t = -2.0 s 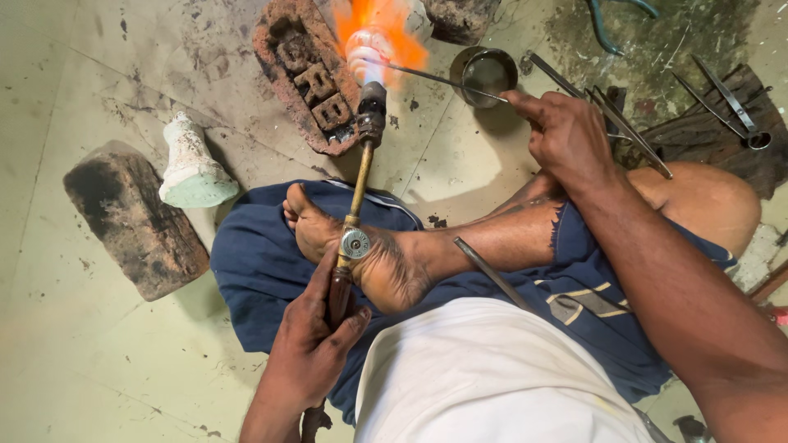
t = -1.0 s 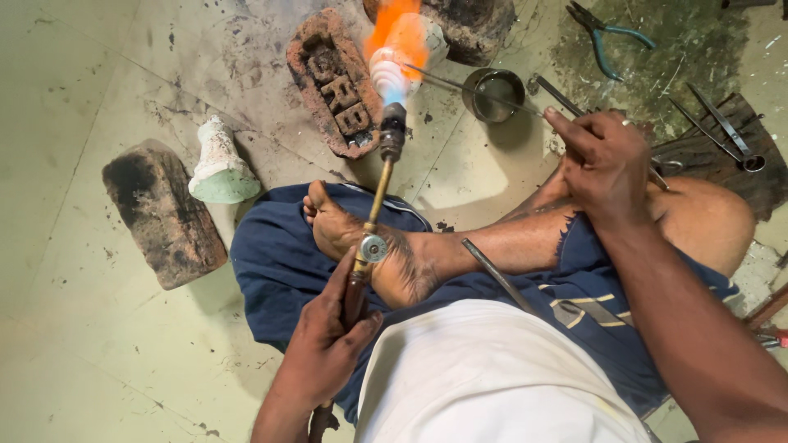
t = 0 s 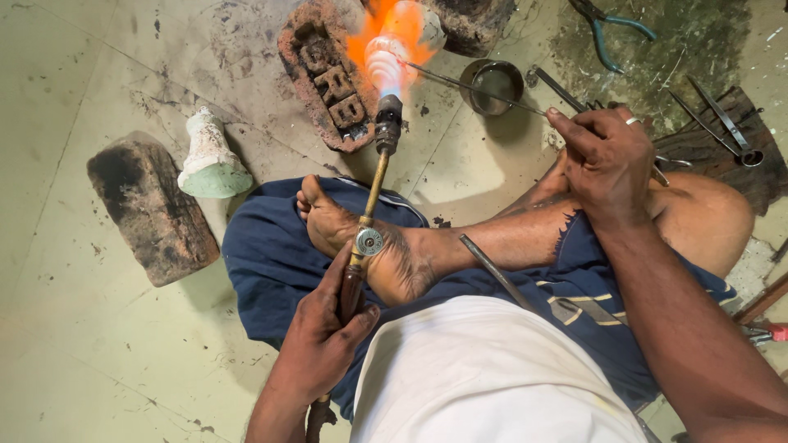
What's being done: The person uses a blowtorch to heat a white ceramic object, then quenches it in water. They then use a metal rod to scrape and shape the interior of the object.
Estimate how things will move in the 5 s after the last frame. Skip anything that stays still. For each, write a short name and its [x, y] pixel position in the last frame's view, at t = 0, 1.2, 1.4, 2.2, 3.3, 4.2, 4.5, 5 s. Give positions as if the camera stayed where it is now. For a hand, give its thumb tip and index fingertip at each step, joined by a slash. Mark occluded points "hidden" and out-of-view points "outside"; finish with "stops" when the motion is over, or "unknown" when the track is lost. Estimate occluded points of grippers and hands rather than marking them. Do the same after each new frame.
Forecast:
brass blowtorch with wooden handle: [367, 219] [370, 219] [369, 219] [329, 213] [367, 214] stops
left hand: [373, 313]/[351, 243] [376, 314]/[352, 245] [374, 315]/[352, 243] [351, 312]/[324, 243] [375, 310]/[353, 239] stops

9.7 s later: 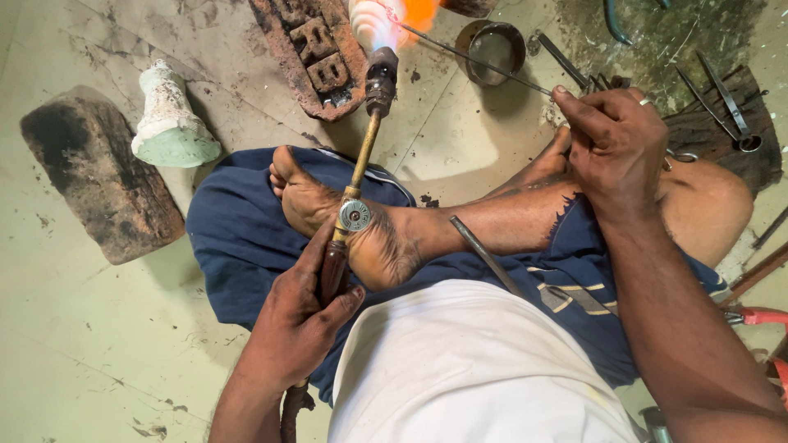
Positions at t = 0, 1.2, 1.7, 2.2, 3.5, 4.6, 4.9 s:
brass blowtorch with wooden handle: [352, 192] [349, 192] [344, 190] [325, 189] [350, 188] stops
left hand: [361, 295]/[336, 217] [359, 297]/[334, 220] [354, 296]/[328, 218] [341, 296]/[316, 216] [358, 293]/[334, 214] [357, 287]/[329, 206] [357, 288]/[331, 207]

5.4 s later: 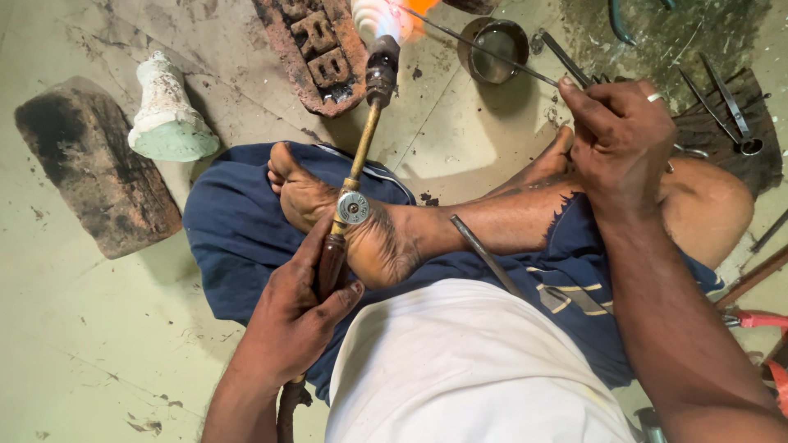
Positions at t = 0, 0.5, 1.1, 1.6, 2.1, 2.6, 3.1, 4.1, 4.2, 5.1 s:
brass blowtorch with wooden handle: [351, 185] [350, 183] [357, 188] [355, 186] [355, 187] [336, 186] [348, 190] [327, 185] [323, 184] [312, 182]
left hand: [360, 291]/[335, 210] [358, 290]/[333, 210] [363, 294]/[341, 215] [362, 291]/[338, 214] [360, 292]/[338, 213] [349, 293]/[322, 213] [357, 295]/[333, 216] [341, 292]/[317, 214] [339, 293]/[315, 214] [334, 292]/[313, 218]

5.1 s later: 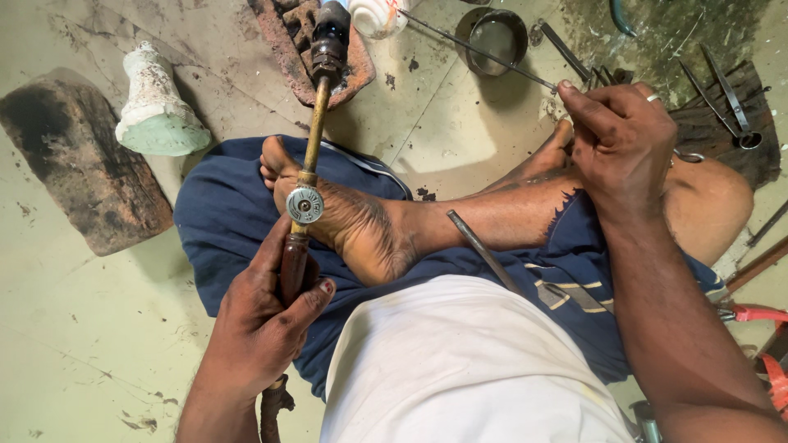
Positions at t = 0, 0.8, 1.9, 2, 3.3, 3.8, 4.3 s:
brass blowtorch with wooden handle: [307, 178] [312, 177] [337, 187] [301, 184] [251, 188] [270, 182] [285, 172]
long thin metal rod tongs: [522, 73] [530, 88] [468, 163] [482, 166] stops
white bell-shaped ceramic mold: [379, 12] [379, 12] [379, 12] [379, 12] [379, 12] outside outside
flat steel tweezers: hidden [608, 109] [608, 109] [608, 109] outside outside outside
left hand: [329, 290]/[308, 215] [331, 288]/[302, 208] [340, 289]/[308, 215] [322, 284]/[287, 215] [290, 272]/[250, 224] [300, 269]/[260, 216] [308, 264]/[282, 205]
right hand: [576, 111]/[564, 93] [587, 124]/[577, 109] [460, 213]/[447, 173] [496, 180]/[495, 145] [487, 18]/outside outside [501, 7]/[497, 3]

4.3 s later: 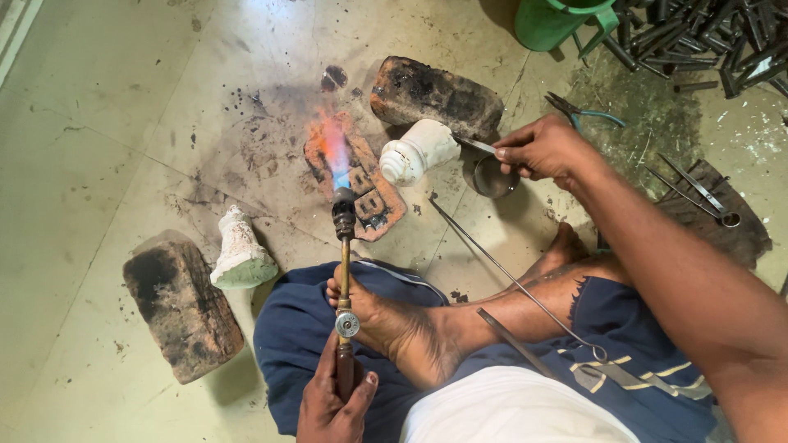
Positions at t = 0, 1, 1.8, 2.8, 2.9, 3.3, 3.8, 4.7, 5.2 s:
brass blowtorch with wooden handle: [345, 298] [343, 295] [326, 288] [334, 278] [335, 278] [359, 268] [389, 242] [360, 238] [367, 246]
long thin metal rod tongs: [511, 277] [511, 277] [511, 277] [511, 277] [511, 277] [511, 277] [511, 277] [529, 266] [540, 259]
white bell-shaped ceramic mold: [419, 151] [415, 162] [393, 132] [401, 138] stops
flat steel tweezers: [488, 149] [472, 168] [444, 167] [440, 181] [439, 182] [436, 184] [598, 167] [604, 184] [604, 184]
left hand: [370, 380]/[342, 326] [369, 374]/[342, 323] [359, 366]/[326, 310] [365, 360]/[335, 316] [367, 359]/[337, 314] [382, 353]/[351, 296] [399, 338]/[373, 277] [368, 344]/[349, 273] [375, 350]/[348, 277]
right hand: [500, 154]/[496, 150] [483, 172]/[479, 168] [453, 175]/[449, 165] [447, 192]/[444, 183] [448, 192]/[444, 184] [451, 193]/[448, 190] [603, 181]/[606, 162] [625, 239]/[609, 219] [555, 283]/[540, 260]

